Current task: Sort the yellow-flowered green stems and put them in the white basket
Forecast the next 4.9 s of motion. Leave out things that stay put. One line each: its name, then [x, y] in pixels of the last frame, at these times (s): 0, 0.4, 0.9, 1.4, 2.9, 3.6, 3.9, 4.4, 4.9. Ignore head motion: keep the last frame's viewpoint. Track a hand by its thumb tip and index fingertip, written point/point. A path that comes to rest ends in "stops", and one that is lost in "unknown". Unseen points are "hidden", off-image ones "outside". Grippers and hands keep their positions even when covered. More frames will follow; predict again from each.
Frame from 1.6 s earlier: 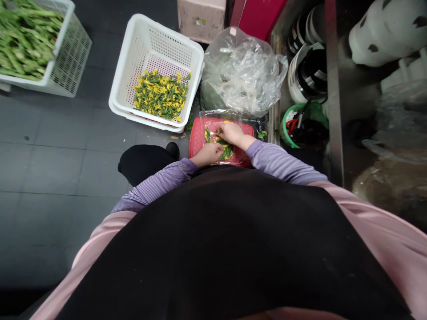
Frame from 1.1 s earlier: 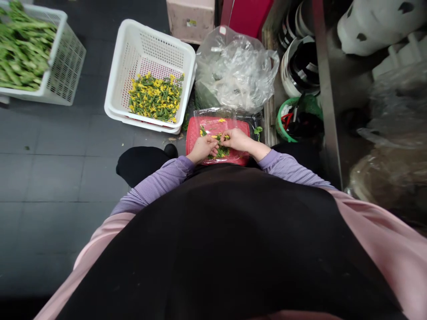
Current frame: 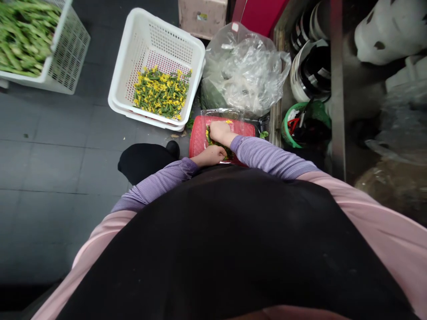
small bunch of yellow-flowered sprigs: [231, 135] [227, 137] [230, 141] hidden [231, 140] [214, 127] [216, 128] [231, 141] [228, 134]
left hand: [221, 157]/[228, 158] [221, 145]/[225, 147] [225, 160]/[226, 163] [221, 160]/[223, 164] [221, 141]/[221, 143] [218, 159]/[225, 159] [218, 149]/[218, 150] [222, 147]/[222, 151] [225, 153]/[222, 155]
right hand: [212, 132]/[211, 133] [222, 139]/[225, 137] [219, 134]/[223, 137] unknown

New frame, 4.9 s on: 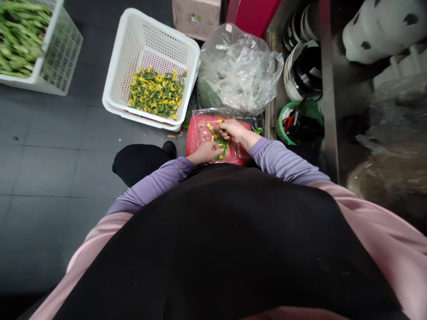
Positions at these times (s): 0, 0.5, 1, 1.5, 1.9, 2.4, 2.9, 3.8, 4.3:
small bunch of yellow-flowered sprigs: [223, 132] [222, 126] [228, 138] [216, 130] [209, 125] [224, 130] [222, 132] hidden hidden
left hand: [222, 151]/[218, 154] [210, 131]/[210, 135] [220, 142]/[219, 146] [223, 152]/[220, 159] [198, 125]/[200, 125] [213, 134]/[215, 137] [215, 137]/[215, 141] [200, 136]/[195, 131] [195, 137]/[191, 135]
right hand: [215, 129]/[220, 128] [216, 129]/[219, 128] [221, 136]/[226, 135] [209, 128]/[209, 129] [208, 129]/[208, 129] [215, 136]/[216, 133] [215, 139]/[218, 139] [224, 100]/[225, 95] unknown

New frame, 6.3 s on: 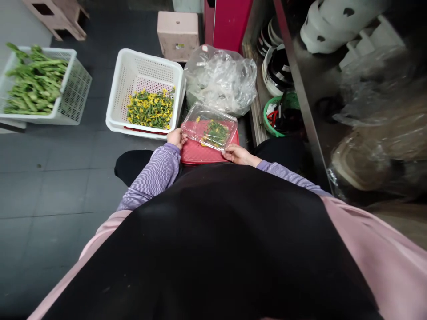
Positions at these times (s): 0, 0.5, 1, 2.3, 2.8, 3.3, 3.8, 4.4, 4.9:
clear clamshell box with green scraps: [210, 130] [209, 129] [201, 92] [232, 56] [229, 64] [226, 74] stops
clear clamshell box full of yellow flowers: hidden hidden hidden outside outside hidden outside outside [207, 119]
left hand: [184, 130]/[182, 129] [186, 138]/[180, 137] [171, 109]/[171, 102] [243, 28]/[241, 24] unknown
right hand: [224, 150]/[227, 146] [225, 150]/[232, 145] [220, 112]/[225, 108] [240, 90]/[238, 85] unknown

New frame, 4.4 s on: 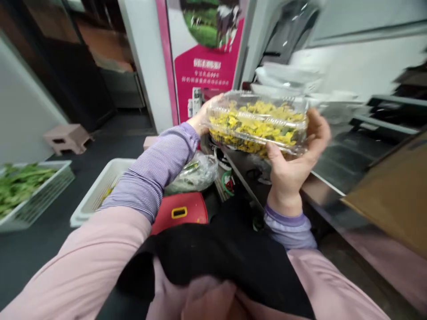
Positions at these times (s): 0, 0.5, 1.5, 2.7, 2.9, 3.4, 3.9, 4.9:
clear clamshell box full of yellow flowers: [257, 124] [176, 202] [186, 207] [186, 209] [185, 208] [180, 216] [184, 212] [178, 209]
right hand: [267, 144]/[318, 110] [194, 207]/[197, 186] [196, 225]/[188, 217] [188, 222]/[184, 215] [187, 221]/[184, 214] [186, 210]/[185, 201] [219, 183]/[219, 181] [193, 215]/[189, 213]

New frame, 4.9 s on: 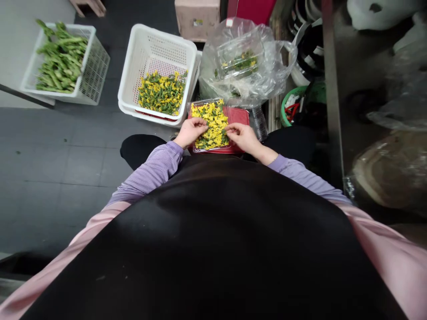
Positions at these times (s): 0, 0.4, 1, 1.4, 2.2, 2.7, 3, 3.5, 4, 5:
small bunch of yellow-flowered sprigs: hidden hidden hidden hidden hidden hidden hidden [234, 123] [215, 121] [231, 124]
left hand: [208, 128]/[207, 127] [210, 127]/[210, 128] [203, 128]/[205, 127] [200, 132]/[206, 130] [207, 126]/[208, 119] [209, 125]/[212, 122] [207, 125]/[210, 124] [201, 123]/[206, 122] [205, 124]/[207, 126] [217, 117]/[216, 122]
right hand: [226, 134]/[222, 130] [216, 128]/[211, 127] [212, 145]/[210, 144] [212, 138]/[208, 136] [218, 123]/[215, 121] [213, 121]/[212, 121] [216, 121]/[214, 123] [228, 117]/[230, 118] [213, 126]/[211, 123] [223, 111]/[229, 116]

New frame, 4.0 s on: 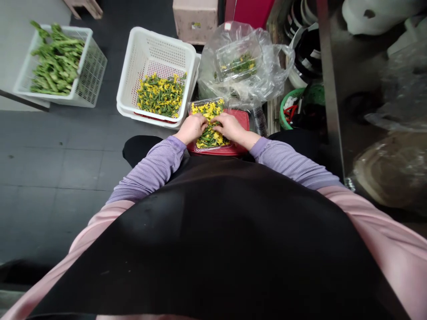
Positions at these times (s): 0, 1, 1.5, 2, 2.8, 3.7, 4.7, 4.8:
small bunch of yellow-flowered sprigs: [216, 124] [232, 126] [225, 119] [230, 116] [239, 113] [250, 125] [237, 116] [240, 120]
left hand: [206, 126]/[207, 128] [218, 119]/[217, 124] [215, 119]/[216, 120] [221, 105]/[221, 106] [233, 113]/[231, 120] [225, 121]/[228, 119] unknown
right hand: [213, 128]/[212, 125] [224, 113]/[230, 118] [217, 122]/[220, 122] [221, 116]/[222, 116] [238, 101]/[238, 107] [240, 113]/[235, 113] [228, 117]/[232, 118] [236, 110]/[239, 114]

